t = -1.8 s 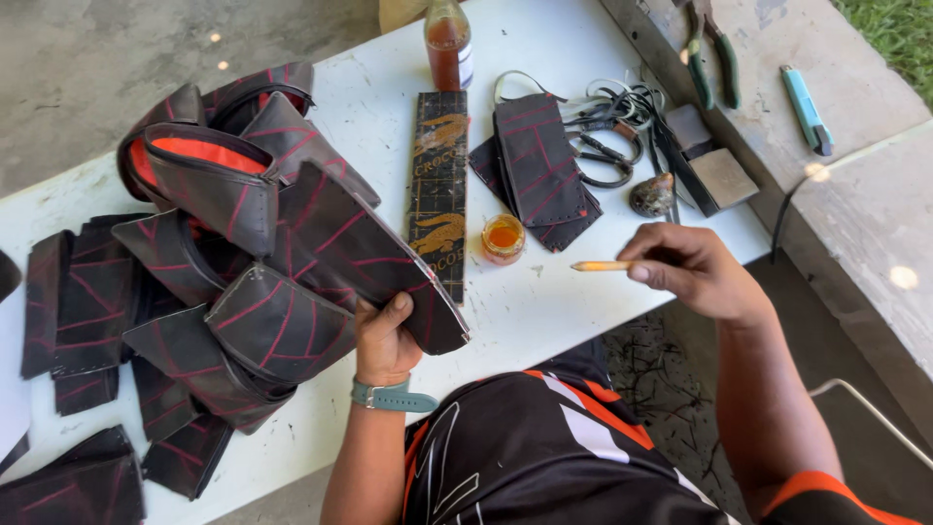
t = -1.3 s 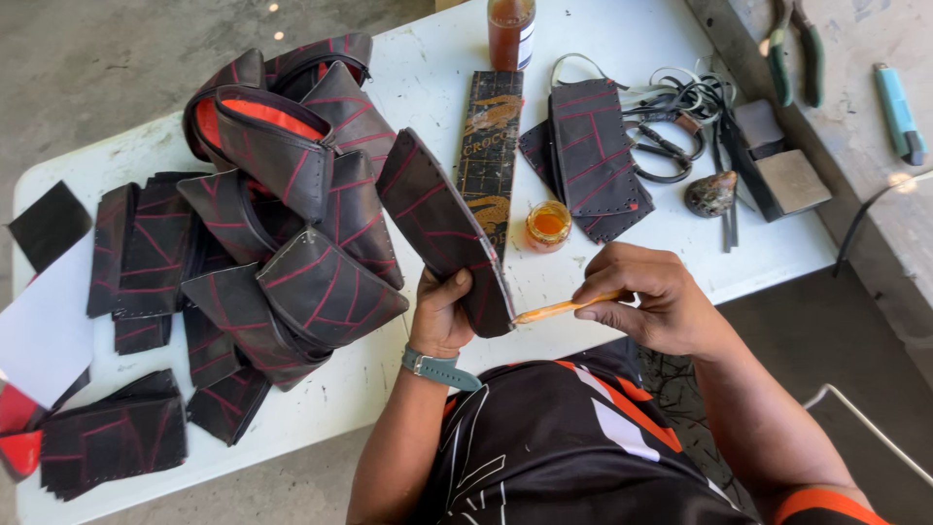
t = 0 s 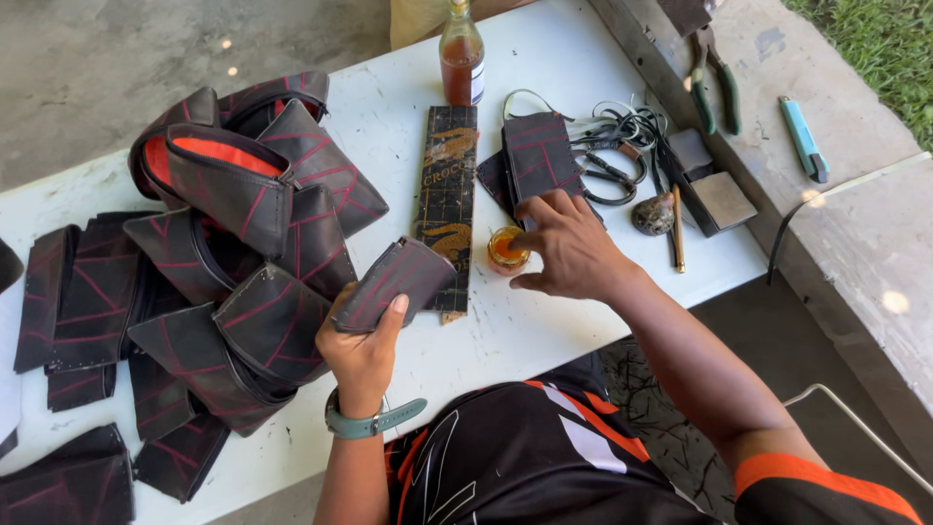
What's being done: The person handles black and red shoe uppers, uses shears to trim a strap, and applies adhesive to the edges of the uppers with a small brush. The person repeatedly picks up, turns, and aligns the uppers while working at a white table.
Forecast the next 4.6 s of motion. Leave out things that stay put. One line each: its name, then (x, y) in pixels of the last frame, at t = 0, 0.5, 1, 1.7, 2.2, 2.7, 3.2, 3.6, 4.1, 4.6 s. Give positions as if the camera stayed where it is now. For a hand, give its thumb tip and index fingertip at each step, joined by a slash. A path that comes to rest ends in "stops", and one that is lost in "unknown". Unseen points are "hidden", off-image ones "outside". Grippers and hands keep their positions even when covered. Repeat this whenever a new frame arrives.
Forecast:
flat black leather pouch with red stitching: (394, 284) (401, 290) (444, 284) (464, 285) (459, 279) (457, 281) (458, 284) (465, 288) (462, 285) (434, 282)
left hand: (401, 300)/(388, 283) (411, 292)/(395, 268) (439, 291)/(434, 265) (460, 296)/(453, 267) (449, 291)/(447, 258) (452, 291)/(444, 260) (467, 302)/(448, 268) (459, 296)/(455, 269) (466, 303)/(451, 270) (434, 293)/(408, 269)
right hand: (516, 287)/(512, 249) (523, 296)/(511, 253) (551, 328)/(523, 276) (511, 365)/(475, 306) (512, 353)/(469, 332) (514, 342)/(473, 300) (517, 333)/(492, 275) (502, 351)/(467, 336) (507, 356)/(460, 338) (522, 289)/(512, 249)

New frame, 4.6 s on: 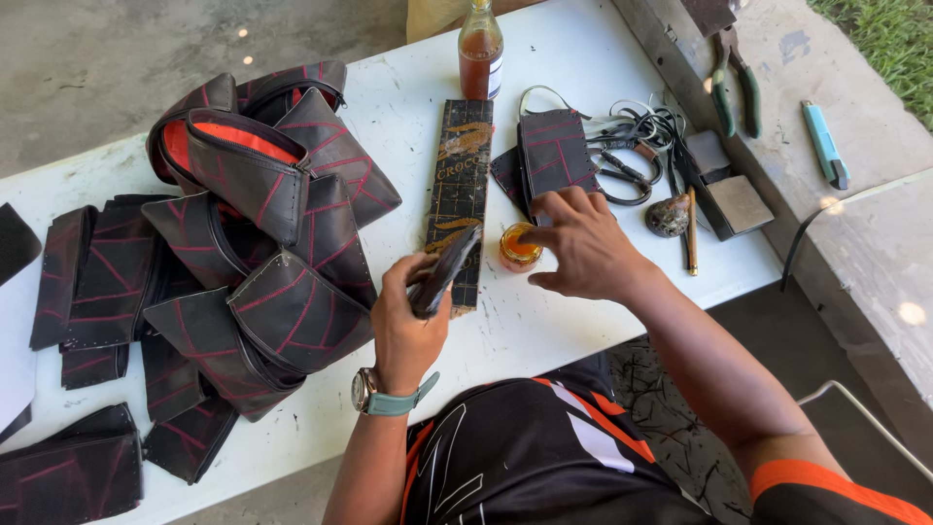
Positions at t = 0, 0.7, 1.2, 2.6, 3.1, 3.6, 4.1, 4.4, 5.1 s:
flat black leather pouch with red stitching: (445, 271) (435, 304) (469, 312) (473, 310) (428, 269) (439, 269) (446, 262) (453, 271) (431, 277)
left hand: (444, 283)/(420, 258) (428, 300)/(436, 253) (461, 312)/(475, 264) (467, 301)/(483, 262) (420, 269)/(436, 239) (434, 264)/(448, 248) (442, 260)/(453, 232) (449, 272)/(456, 238) (427, 276)/(432, 244)
right hand: (532, 282)/(522, 241) (558, 309)/(541, 267) (572, 311)/(537, 229) (548, 292)/(535, 203) (547, 278)/(531, 244) (545, 270)/(532, 249) (516, 384)/(466, 364) (527, 334)/(480, 308) (532, 288)/(525, 251)

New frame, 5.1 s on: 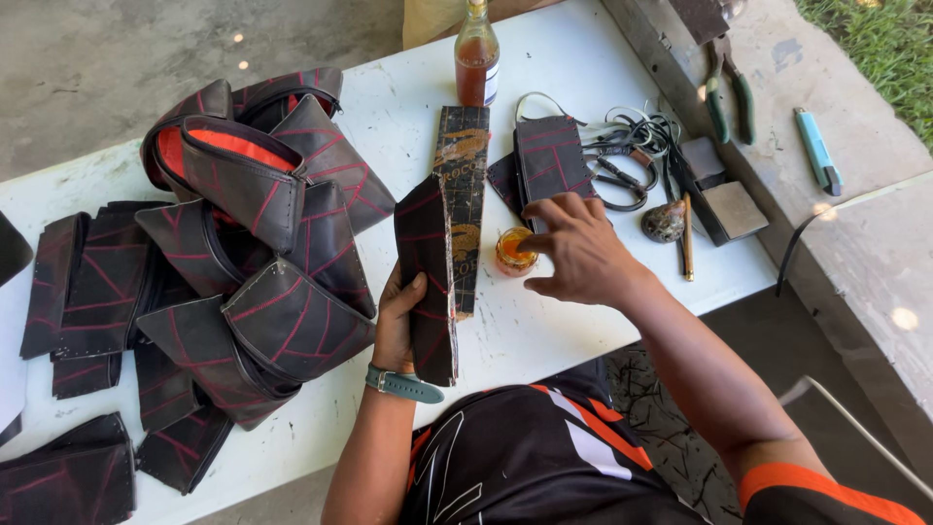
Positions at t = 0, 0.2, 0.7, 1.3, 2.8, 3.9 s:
flat black leather pouch with red stitching: (429, 277) (441, 272) (451, 259) (445, 259) (461, 289) (431, 268)
left hand: (425, 276)/(430, 244) (438, 270)/(444, 236) (448, 258)/(455, 226) (440, 256)/(447, 227) (452, 292)/(462, 248) (431, 268)/(443, 239)
right hand: (529, 289)/(523, 252) (545, 320)/(529, 278) (522, 383)/(477, 343) (519, 395)/(477, 377) (526, 327)/(485, 298) (529, 281)/(521, 253)

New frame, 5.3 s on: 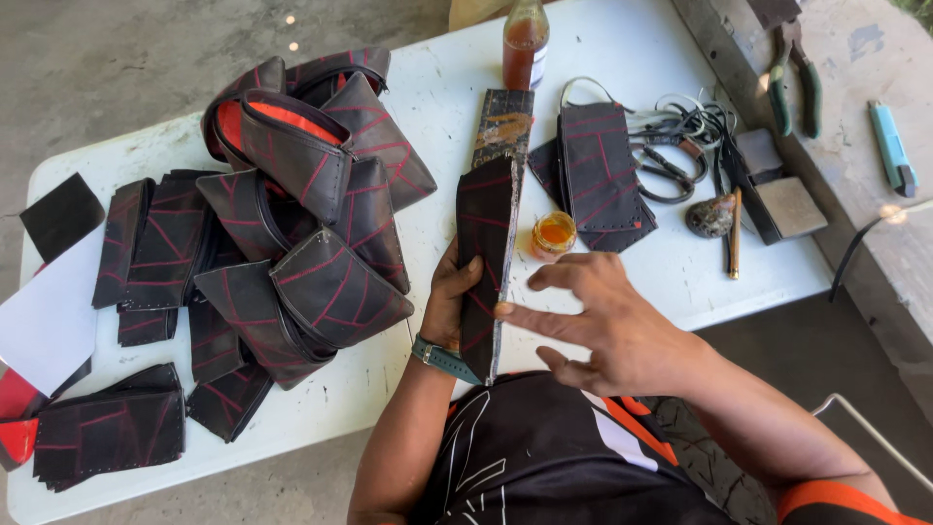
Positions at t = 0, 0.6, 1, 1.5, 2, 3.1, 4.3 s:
flat black leather pouch with red stitching: (484, 262) (467, 270) (461, 239) (478, 222) (490, 225) (501, 221) (497, 222)
left hand: (478, 262)/(489, 226) (463, 264)/(474, 228) (457, 255)/(472, 229) (473, 236)/(481, 223) (479, 240)/(489, 233) (488, 229)/(495, 225) (484, 235)/(491, 226)
right hand: (546, 345)/(503, 303) (577, 259)/(556, 206) (554, 274)/(555, 241) (609, 315)/(590, 250) (582, 290)/(569, 224) (585, 248)/(601, 159) (572, 277)/(532, 246)

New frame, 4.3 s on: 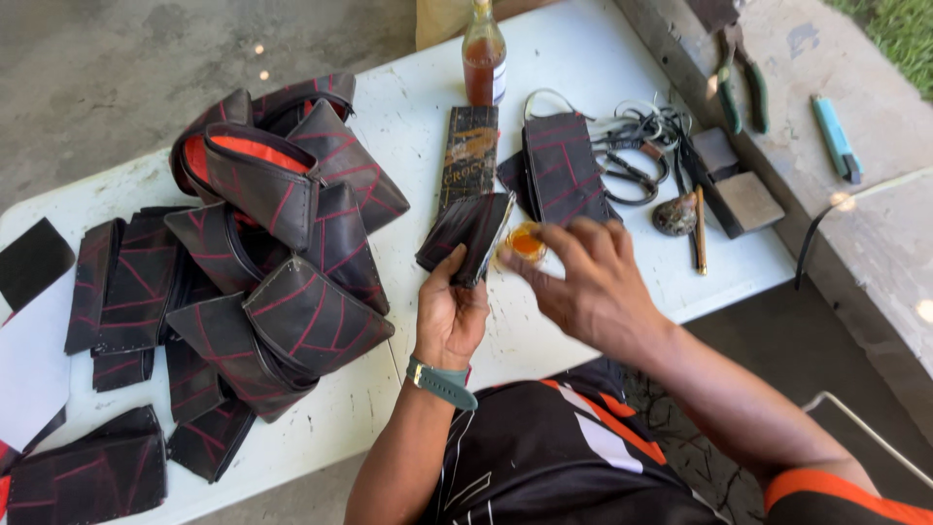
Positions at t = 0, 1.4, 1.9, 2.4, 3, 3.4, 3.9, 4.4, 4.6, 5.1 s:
flat black leather pouch with red stitching: (466, 236) (465, 237) (379, 316) (348, 396) (361, 426) (358, 412) (349, 385) (345, 372) (350, 318) (472, 319)
left hand: (454, 250)/(461, 241) (454, 244)/(457, 245) (380, 319)/(394, 290) (347, 347)/(369, 354) (340, 372)/(372, 386) (339, 370)/(367, 376) (352, 349)/(365, 355) (336, 337)/(367, 341) (350, 328)/(360, 301) (480, 358)/(476, 335)
right hand: (538, 287)/(495, 260) (531, 295)/(514, 276) (524, 280)/(527, 251) (548, 303)/(540, 266) (557, 390)/(502, 323) (545, 398)/(498, 347) (540, 401)/(500, 370) (539, 362)/(518, 326) (537, 286)/(525, 246) (536, 286)/(528, 247)

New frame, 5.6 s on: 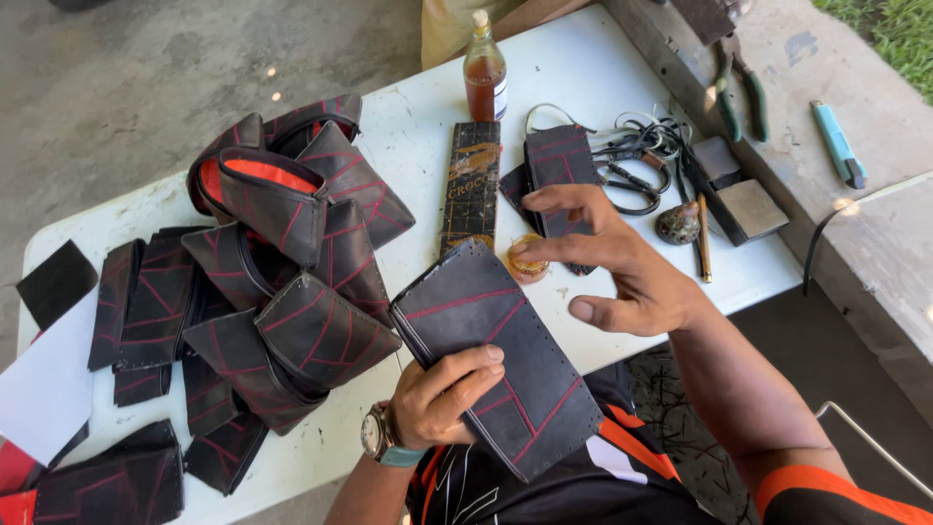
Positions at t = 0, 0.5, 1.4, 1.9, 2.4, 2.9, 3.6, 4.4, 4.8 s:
flat black leather pouch with red stitching: (496, 357) (500, 367) (468, 344) (455, 331) (462, 323) (444, 317) (424, 302) (403, 282) (407, 274)
left hand: (514, 418)/(494, 368) (520, 436)/(499, 371) (481, 370)/(463, 333) (494, 385)/(475, 358) (495, 374)/(481, 345) (492, 372)/(459, 328) (477, 349)/(432, 311) (458, 310)/(412, 286) (459, 301)/(415, 274)
right hand: (579, 313)/(531, 258) (561, 321)/(527, 287) (558, 296)/(548, 265) (543, 277)/(528, 257) (539, 321)/(490, 271) (565, 343)/(527, 303) (560, 343)/(523, 300) (549, 335)/(526, 296) (529, 356)/(502, 328)

